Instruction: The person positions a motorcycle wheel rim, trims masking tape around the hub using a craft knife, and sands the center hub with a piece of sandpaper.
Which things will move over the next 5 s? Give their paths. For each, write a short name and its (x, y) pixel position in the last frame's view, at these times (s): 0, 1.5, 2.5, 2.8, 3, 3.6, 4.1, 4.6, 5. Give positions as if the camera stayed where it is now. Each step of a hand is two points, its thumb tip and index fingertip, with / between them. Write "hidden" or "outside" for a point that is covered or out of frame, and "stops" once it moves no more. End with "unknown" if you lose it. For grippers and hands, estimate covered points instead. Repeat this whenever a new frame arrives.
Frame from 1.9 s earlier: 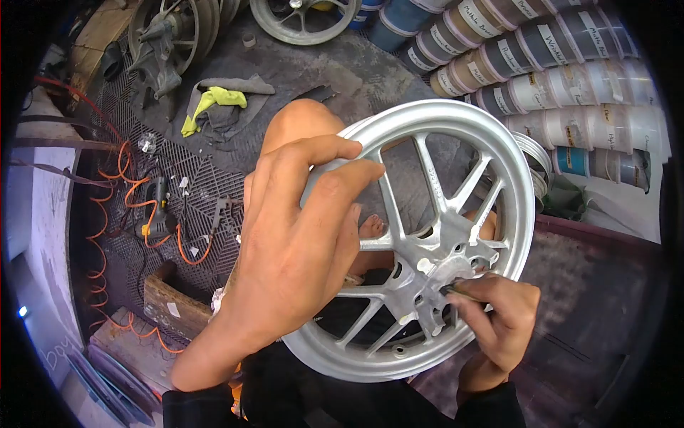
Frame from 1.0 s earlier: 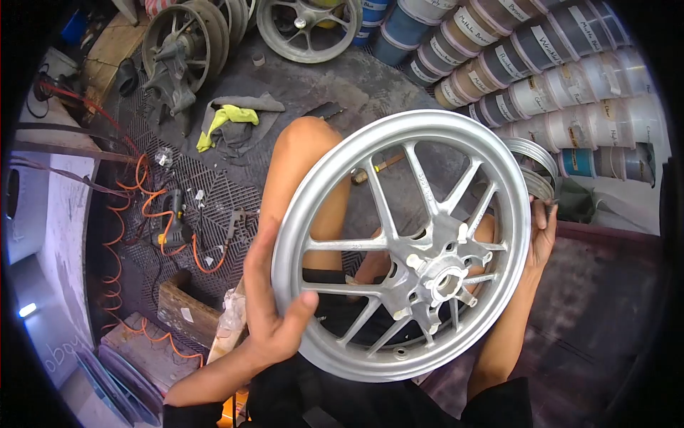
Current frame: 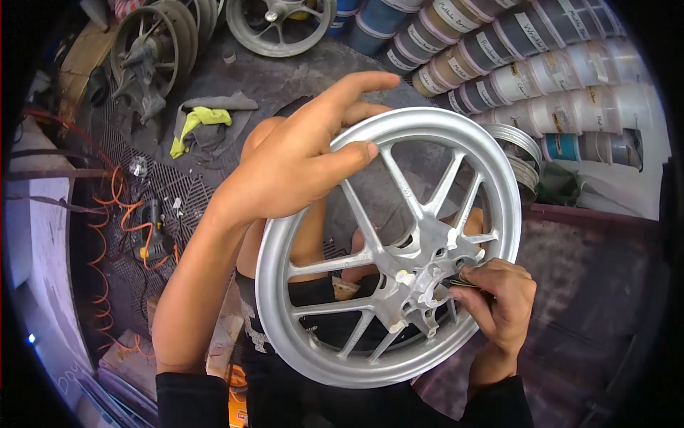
folded piece of sandpaper: (457, 282) (437, 265) (452, 294) (456, 288) (438, 282) (472, 270) (454, 267) (460, 266) (453, 258)
right hand: (443, 296)/(467, 280) (434, 281)/(451, 265) (452, 297)/(453, 284) (452, 293)/(454, 281) (449, 294)/(452, 280) (450, 272)/(466, 266) (435, 270)/(448, 266) (445, 272)/(461, 268) (444, 267)/(457, 263)

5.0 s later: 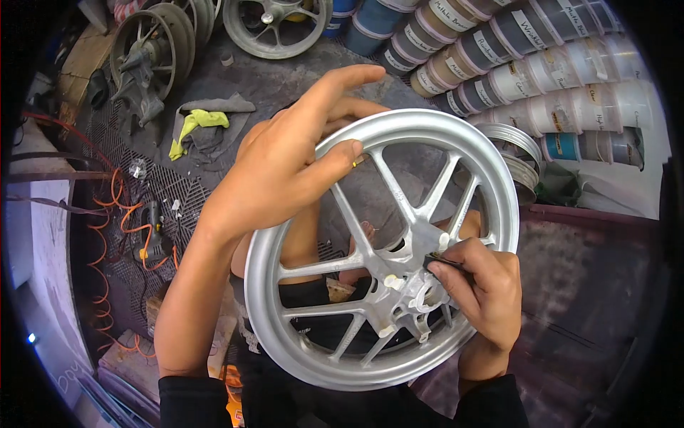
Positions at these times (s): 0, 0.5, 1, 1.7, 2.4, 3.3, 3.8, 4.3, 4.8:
silver motorcycle wheel rim: (386, 254) (411, 252) (431, 262) (434, 259) (434, 263) (471, 276) (457, 279) (424, 267) (416, 257)
folded piece of sandpaper: (442, 261) (464, 273) (513, 292) (517, 296) (484, 313) (491, 322) (458, 339) (439, 357) (425, 366)
left hand: (355, 145)/(373, 74) (400, 260)/(434, 214) (426, 285)/(453, 246) (413, 288)/(433, 254) (422, 308)/(452, 265) (454, 325)/(486, 289) (445, 364)/(445, 351) (391, 373)/(394, 359) (414, 375)/(421, 356)
right hand: (434, 271)/(447, 266) (459, 277)/(474, 271) (509, 297)/(518, 285) (514, 302)/(521, 290) (473, 322)/(490, 306) (494, 332)/(496, 308) (456, 349)/(476, 329) (433, 367)/(454, 347) (421, 373)/(429, 356)

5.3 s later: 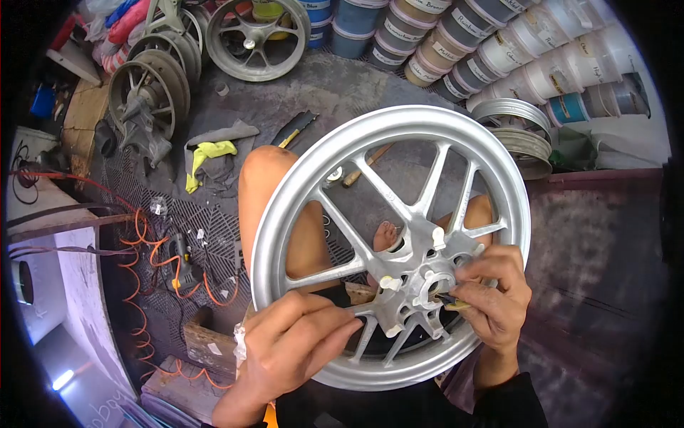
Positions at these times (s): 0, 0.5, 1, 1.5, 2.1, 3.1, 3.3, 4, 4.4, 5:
silver motorcycle wheel rim: (397, 251) (383, 245) (381, 246) (385, 245) (387, 244) stops
folded piece of sandpaper: (451, 302) (424, 303) (423, 296) (420, 292) (453, 279) (450, 283) (456, 278) (459, 274) (464, 273) (445, 278)
left hand: (351, 323)/(345, 312) (344, 322)/(335, 309) (343, 323)/(335, 309) (343, 321)/(330, 313) (341, 323)/(331, 311) (344, 327)/(332, 316) (344, 327)/(333, 317) (344, 329)/(331, 319) (343, 329)/(329, 319) (340, 328)/(325, 324)
right hand: (446, 306)/(453, 287) (436, 304)/(435, 289) (430, 304)/(431, 286) (427, 299)/(427, 279) (441, 293)/(451, 275) (437, 290)/(447, 273) (439, 290)/(452, 271) (441, 284)/(457, 269) stops

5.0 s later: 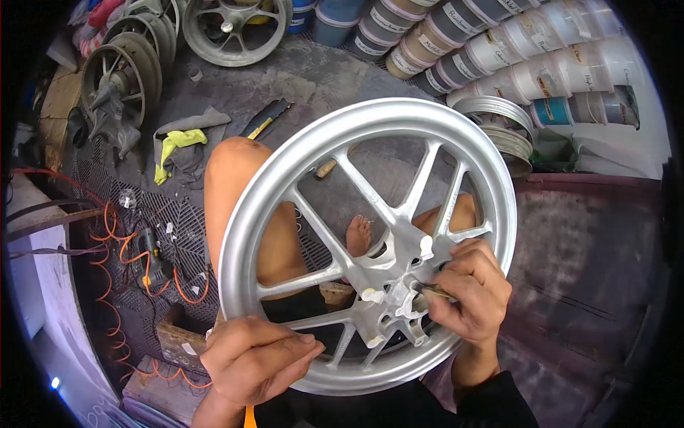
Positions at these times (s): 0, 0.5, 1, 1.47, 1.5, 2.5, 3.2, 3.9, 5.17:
silver motorcycle wheel rim: (373, 250) (372, 250) (367, 252) (364, 254) (365, 254) (365, 254) (364, 252) (364, 251) (382, 226)
folded piece of sandpaper: (431, 289) (438, 292) (443, 289) (441, 289) (438, 292) (410, 307) (410, 312) (445, 289) (452, 304)
left hand: (319, 346)/(303, 345) (322, 346)/(308, 341) (320, 349)/(301, 348) (317, 346)/(301, 348) (317, 346)/(301, 348) (320, 348)/(301, 347) (322, 347)/(308, 345) (322, 348)/(307, 345) (318, 368)/(297, 349)
right hand: (425, 295)/(441, 277) (426, 296)/(441, 280) (423, 300)/(437, 282) (415, 300)/(434, 286) (413, 302)/(433, 287) (404, 322)/(430, 292) (410, 329)/(423, 302) (418, 308)/(434, 285) (427, 314)/(452, 296)

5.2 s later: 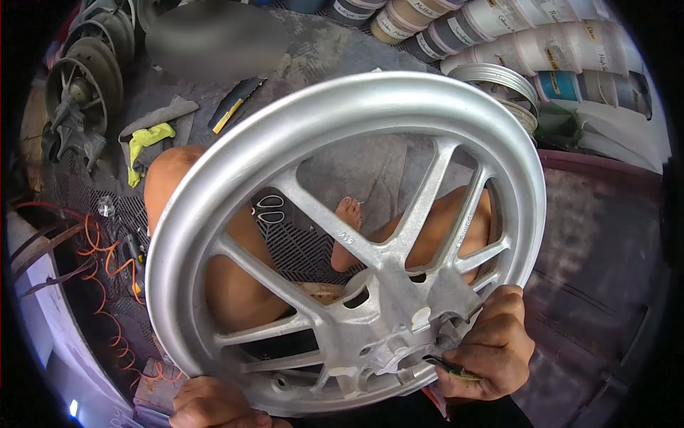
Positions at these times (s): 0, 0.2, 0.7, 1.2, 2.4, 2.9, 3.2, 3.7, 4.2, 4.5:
silver motorcycle wheel rim: (361, 262) (360, 258) (360, 260) (362, 276) (393, 313) (397, 316) (397, 318) (390, 301) (395, 345) (322, 378)
folded piece of sandpaper: (449, 368) (446, 365) (434, 363) (469, 368) (527, 346) (531, 341) (530, 341) (531, 337) (511, 352) (419, 373)
left hand: (294, 427)/(263, 424) (292, 427)/(263, 422) (292, 424)/(261, 422) (320, 391)/(297, 390) (380, 364)/(386, 370) (364, 367)/(374, 366) (377, 376)/(388, 372) (360, 363)/(379, 368) (267, 379)/(255, 394) (267, 378)/(245, 389)
right hand: (416, 381)/(450, 356) (407, 374)/(442, 356) (403, 373)/(441, 356) (432, 383)/(460, 358) (518, 350)/(526, 335) (523, 345)/(531, 331) (521, 346)/(530, 332) (526, 339)/(532, 328) (488, 358)/(512, 342) (419, 372)/(422, 364)

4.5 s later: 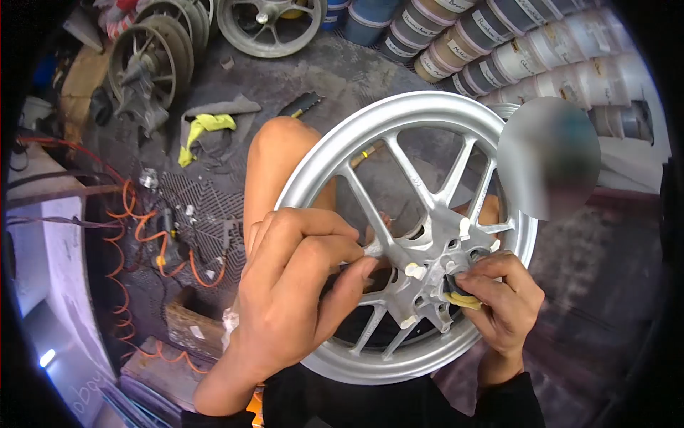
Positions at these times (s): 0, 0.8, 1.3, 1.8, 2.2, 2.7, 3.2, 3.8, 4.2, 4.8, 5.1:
silver motorcycle wheel rim: (410, 242) (368, 224) (365, 220) (366, 217) (368, 220) (376, 211) (433, 240) (445, 259) (424, 241) (409, 224) (409, 226)
folded piece of sandpaper: (460, 294) (453, 296) (468, 295) (454, 286) (484, 283) (549, 241) (552, 195) (538, 304) (479, 288) (478, 278) (463, 282)
left hand: (359, 261)/(350, 253) (353, 272)/(338, 260) (353, 276)/(333, 265) (354, 277)/(333, 265) (353, 284)/(323, 279) (314, 272)/(289, 231) (317, 302)/(233, 206) (390, 166)/(417, 101) (357, 164)/(389, 104) stops
right hand: (458, 300)/(463, 278) (453, 294)/(455, 284) (457, 302)/(466, 274) (449, 300)/(451, 267) (469, 293)/(481, 269) (532, 245)/(547, 239) (555, 198)/(549, 188) (536, 303)/(537, 297) (466, 290)/(479, 280) (465, 283)/(479, 274) (457, 289)/(469, 277)

